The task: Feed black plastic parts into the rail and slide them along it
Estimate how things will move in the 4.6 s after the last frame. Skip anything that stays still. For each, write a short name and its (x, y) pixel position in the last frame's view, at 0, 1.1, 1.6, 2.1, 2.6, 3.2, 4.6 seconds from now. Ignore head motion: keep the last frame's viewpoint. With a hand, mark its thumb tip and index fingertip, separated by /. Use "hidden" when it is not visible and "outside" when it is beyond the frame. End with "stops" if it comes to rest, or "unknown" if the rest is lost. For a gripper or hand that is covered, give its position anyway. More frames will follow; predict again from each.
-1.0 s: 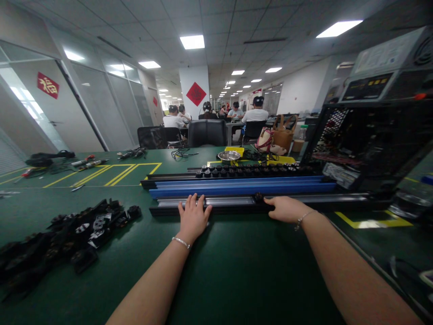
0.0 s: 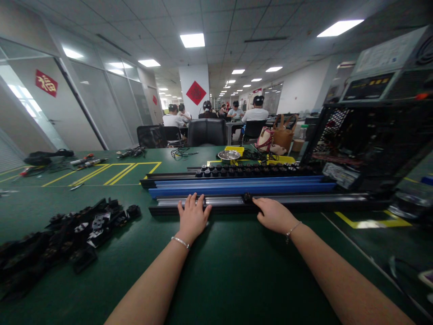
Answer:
black plastic roller part: (247, 198) (239, 198) (235, 198) (232, 198) (230, 198) (224, 198) (216, 198)
right hand: (261, 212)/(252, 199) (252, 215)/(244, 201) (248, 215)/(240, 201) (245, 217)/(237, 201) (243, 217)/(235, 201) (243, 216)/(230, 200) (241, 214)/(229, 201)

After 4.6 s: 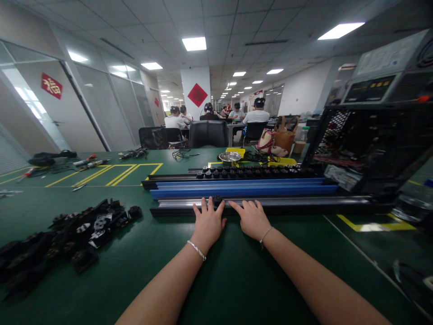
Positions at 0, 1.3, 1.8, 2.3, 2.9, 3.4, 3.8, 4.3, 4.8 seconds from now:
black plastic roller part: (217, 200) (211, 200) (205, 200) (204, 200) (200, 199) (196, 200) (193, 199) (191, 199) (188, 199)
left hand: (225, 219)/(224, 202) (221, 220)/(216, 200) (217, 222)/(211, 201) (218, 213)/(211, 198) (213, 207)/(207, 199) (209, 206)/(204, 200) (205, 203)/(201, 200) (202, 202)/(198, 200) (197, 202)/(195, 200)

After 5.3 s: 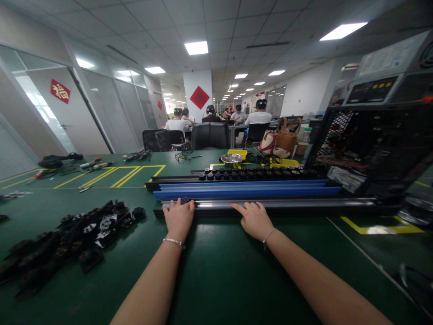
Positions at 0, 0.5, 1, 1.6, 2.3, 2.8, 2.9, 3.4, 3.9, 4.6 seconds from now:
black plastic roller part: (185, 200) (181, 201) (177, 201) (173, 201) (171, 200) (168, 201) (167, 201) (162, 201) (157, 201) (149, 202)
left hand: (193, 204)/(192, 203) (188, 202)/(188, 204) (183, 202)/(184, 204) (180, 202)/(181, 203) (177, 202)/(177, 206) (175, 202)/(174, 204) (174, 201)/(173, 204) (170, 201)/(170, 205) (163, 201)/(165, 205) (156, 200)/(158, 206)

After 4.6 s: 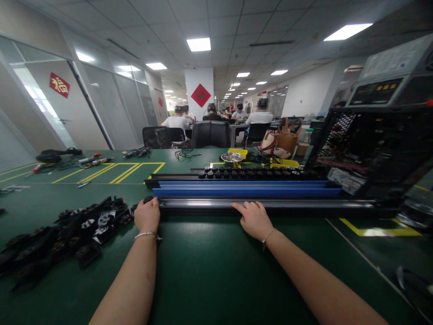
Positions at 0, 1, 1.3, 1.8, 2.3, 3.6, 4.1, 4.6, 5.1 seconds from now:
long black rail loaded with parts: (251, 179) (251, 179) (251, 179) (250, 175) (243, 172) (277, 220) (284, 218) (283, 219) (287, 223)
black plastic roller part: hidden hidden hidden (207, 171) (201, 169) (225, 208) (232, 207) (231, 209) (234, 212)
left hand: (155, 197)/(157, 204) (150, 196)/(149, 191) (189, 183)/(189, 178) (199, 181)/(195, 183) (197, 172)/(194, 175) (216, 217)/(210, 218) (224, 216)/(219, 217) (224, 218)/(219, 218) (227, 222)/(222, 215)
right hand: (244, 216)/(232, 204) (241, 213)/(232, 203) (240, 213)/(233, 203) (240, 212)/(234, 204) (240, 208)/(236, 199) (329, 217)/(325, 218) (329, 213)/(316, 215) (328, 216)/(316, 232) (322, 216)/(316, 225)

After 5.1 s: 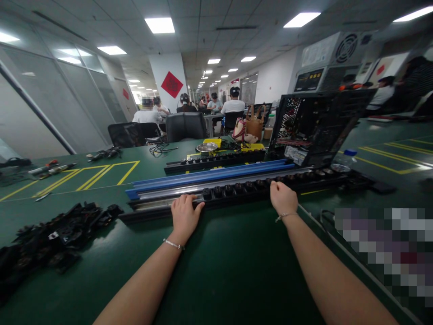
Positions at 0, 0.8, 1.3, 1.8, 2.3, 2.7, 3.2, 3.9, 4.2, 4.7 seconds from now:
black plastic roller part: (206, 193) (204, 193) (198, 194) (195, 194) (190, 195) (190, 195) (185, 196) (181, 196) (179, 196) (174, 198)
left hand: (201, 203)/(197, 198) (214, 209)/(210, 192) (209, 209)/(204, 194) (205, 208)/(200, 194) (200, 208)/(196, 196) (201, 208)/(196, 194) (198, 206)/(192, 195) (194, 203)/(188, 195) (194, 203)/(186, 194) (188, 201)/(182, 195)
right hand: (273, 183)/(270, 191) (235, 203)/(224, 190) (236, 203)/(224, 190) (236, 202)/(225, 190) (235, 205)/(224, 189) (233, 206)/(223, 192) stops

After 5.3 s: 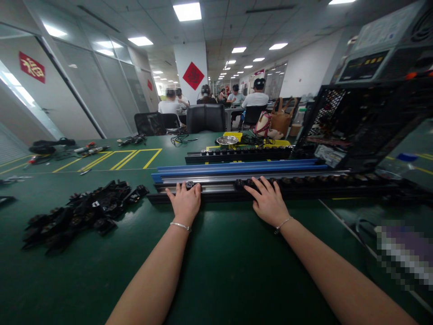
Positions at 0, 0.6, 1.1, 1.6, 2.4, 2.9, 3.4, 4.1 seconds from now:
black plastic roller part: (190, 185) (183, 185) (177, 185) (171, 185) (165, 186) (161, 185) (156, 185) (149, 186)
left hand: (200, 188)/(197, 185) (189, 187)/(190, 185) (183, 187)/(186, 185) (176, 186)/(180, 184) (170, 185)/(173, 184) (165, 185)/(169, 184) (161, 186)/(165, 184) (153, 185)/(158, 186)

